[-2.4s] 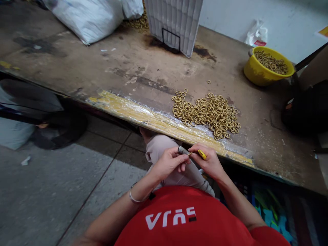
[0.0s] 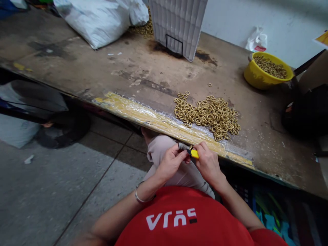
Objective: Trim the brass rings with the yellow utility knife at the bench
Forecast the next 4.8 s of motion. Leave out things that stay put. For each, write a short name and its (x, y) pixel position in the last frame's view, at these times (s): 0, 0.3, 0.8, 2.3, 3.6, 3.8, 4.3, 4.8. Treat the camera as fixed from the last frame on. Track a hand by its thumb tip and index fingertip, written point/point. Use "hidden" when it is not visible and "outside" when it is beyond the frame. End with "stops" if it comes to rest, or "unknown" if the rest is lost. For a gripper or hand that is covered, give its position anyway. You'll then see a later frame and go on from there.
yellow utility knife: (195, 154) (202, 142) (187, 125) (200, 134) (193, 153) (193, 153) (196, 125) (202, 126)
brass ring: (191, 148) (189, 155) hidden hidden hidden hidden hidden hidden
brass ring: hidden hidden hidden hidden (188, 147) (188, 146) (192, 160) hidden
left hand: (190, 150)/(189, 153) (188, 157)/(187, 162) (190, 166)/(189, 163) (190, 165)/(186, 171) (189, 151)/(186, 153) (187, 151)/(186, 153) (191, 165)/(187, 167) (184, 148)/(182, 148)
right hand: (197, 153)/(192, 151) (207, 146)/(203, 145) (189, 127)/(189, 127) (201, 136)/(198, 135) (195, 153)/(193, 154) (193, 149)/(192, 152) (197, 127)/(196, 126) (192, 128)/(197, 134)

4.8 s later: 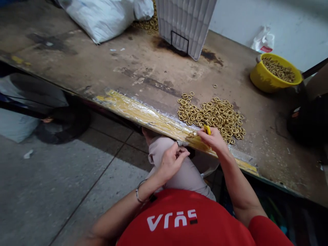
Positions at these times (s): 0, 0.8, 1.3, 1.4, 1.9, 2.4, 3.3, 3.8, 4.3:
yellow utility knife: (208, 130) (209, 152) (208, 153) (205, 156) (197, 157) (206, 150) (210, 155) (209, 156) (198, 162)
linked brass rings: (193, 135) (194, 150) (194, 155) (193, 154) (192, 152) (188, 161) (192, 159) (191, 157) (193, 156)
left hand: (188, 152)/(186, 153) (193, 155)/(193, 156) (195, 158)/(192, 157) (195, 158)/(191, 158) (189, 157)/(188, 161) (186, 168)/(186, 172) (189, 157)/(190, 152) (193, 161)/(191, 160) (194, 162)/(192, 161)
right hand: (197, 131)/(202, 138) (198, 150)/(197, 154) (197, 152)/(194, 153) (197, 154)/(193, 153) (200, 155)/(196, 154) (197, 149)/(197, 155) (195, 155)/(196, 154) (195, 155)/(194, 157) (197, 157)/(194, 158)

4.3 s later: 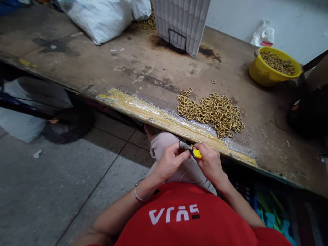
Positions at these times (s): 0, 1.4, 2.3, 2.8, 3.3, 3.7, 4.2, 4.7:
yellow utility knife: (197, 154) (203, 147) (208, 146) (200, 153) (210, 139) (199, 124) (208, 132) (197, 145)
linked brass rings: (191, 147) (188, 144) (192, 147) (193, 145) (197, 156) (193, 154) hidden hidden
left hand: (192, 153)/(191, 152) (184, 142)/(183, 141) (193, 148)/(190, 151) (194, 150)/(191, 153) (193, 160)/(192, 165) (194, 159)/(189, 161) (189, 134)/(189, 135) (191, 142)/(190, 145)
right hand: (195, 149)/(192, 150) (192, 146)/(194, 149) (196, 145)/(194, 145) (198, 150)/(194, 147) (211, 142)/(205, 139) (203, 124)/(200, 124) (196, 130)/(195, 133) (196, 142)/(191, 141)

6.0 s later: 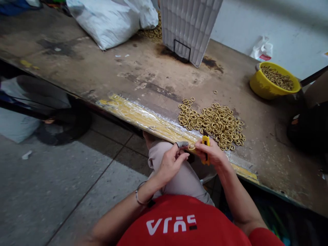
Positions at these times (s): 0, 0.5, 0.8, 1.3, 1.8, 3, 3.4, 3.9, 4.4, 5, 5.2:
yellow utility knife: (206, 144) (199, 159) (195, 159) (200, 135) (208, 152) (199, 132) (206, 138) (205, 154) (196, 159) (198, 126) (209, 138)
brass ring: (192, 146) (190, 155) (191, 154) (197, 171) hidden hidden hidden hidden hidden hidden hidden
brass ring: hidden hidden hidden hidden (192, 156) (197, 171) hidden hidden hidden hidden hidden
brass ring: hidden hidden hidden hidden hidden hidden (193, 140) (191, 157) (191, 155) (192, 166) hidden
left hand: (187, 154)/(187, 152) (189, 158)/(188, 161) (188, 158)/(186, 162) (196, 175)/(190, 175) (192, 156)/(191, 158) (196, 175)/(190, 179) (188, 157)/(187, 157) (191, 162)/(189, 164) (189, 162)/(186, 167) (194, 174)/(187, 174) (188, 154)/(185, 155)
right hand: (195, 143)/(198, 149) (194, 156)/(195, 161) (194, 154)/(194, 157) (206, 136)/(202, 134) (196, 153)/(195, 156) (202, 134)/(199, 132) (196, 140)/(200, 146) (194, 155)/(198, 162) (198, 156)/(197, 157) (201, 127)/(200, 128) (197, 137)/(197, 142)

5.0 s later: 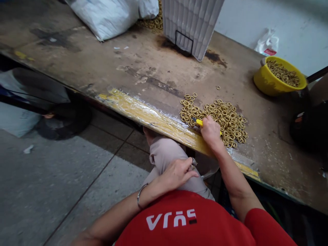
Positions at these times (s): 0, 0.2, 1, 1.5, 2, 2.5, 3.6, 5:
yellow utility knife: (200, 123) (212, 136) (197, 156) (209, 136) (208, 134) (206, 156) (206, 132) (192, 152)
brass ring: hidden (195, 136) (193, 153) (193, 165) hidden hidden hidden hidden
brass ring: hidden hidden hidden hidden (197, 133) (192, 154) hidden hidden
left hand: (196, 171)/(189, 171) (191, 151)/(188, 151) (193, 159)/(190, 162) (193, 168)/(186, 176) (190, 153)/(187, 154) (193, 158)/(191, 160) (196, 168)/(190, 169) (186, 157)/(184, 162)
right hand: (203, 124)/(202, 125) (199, 134)/(200, 139) (198, 156)/(193, 154) (210, 138)/(207, 135) (201, 133)/(200, 136) (196, 153)/(193, 154) (206, 133)/(205, 135) (197, 148)/(195, 149)

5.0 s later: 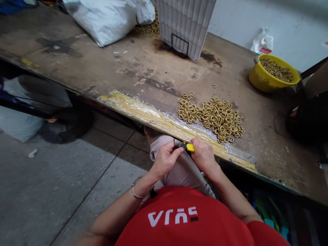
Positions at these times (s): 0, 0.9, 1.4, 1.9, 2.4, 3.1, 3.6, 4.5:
yellow utility knife: (190, 148) (200, 138) (199, 145) (191, 152) (201, 131) (200, 141) (195, 151) (191, 121)
brass ring: hidden (188, 143) (187, 148) (186, 146) (191, 155) hidden hidden hidden
brass ring: hidden hidden hidden hidden hidden (188, 144) (189, 146) (193, 161)
left hand: (183, 150)/(182, 155) (184, 147)/(184, 143) (184, 153)/(186, 152) (185, 151)/(184, 153) (189, 163)/(186, 166) (186, 148)/(186, 147) (188, 149)/(186, 152) (194, 166)/(188, 163)
right hand: (194, 143)/(193, 144) (191, 137)/(194, 142) (189, 143)/(191, 149) (191, 150)/(191, 153) (202, 132)/(200, 131) (189, 140)/(192, 143) (195, 153)/(191, 151) (192, 122)/(190, 122)

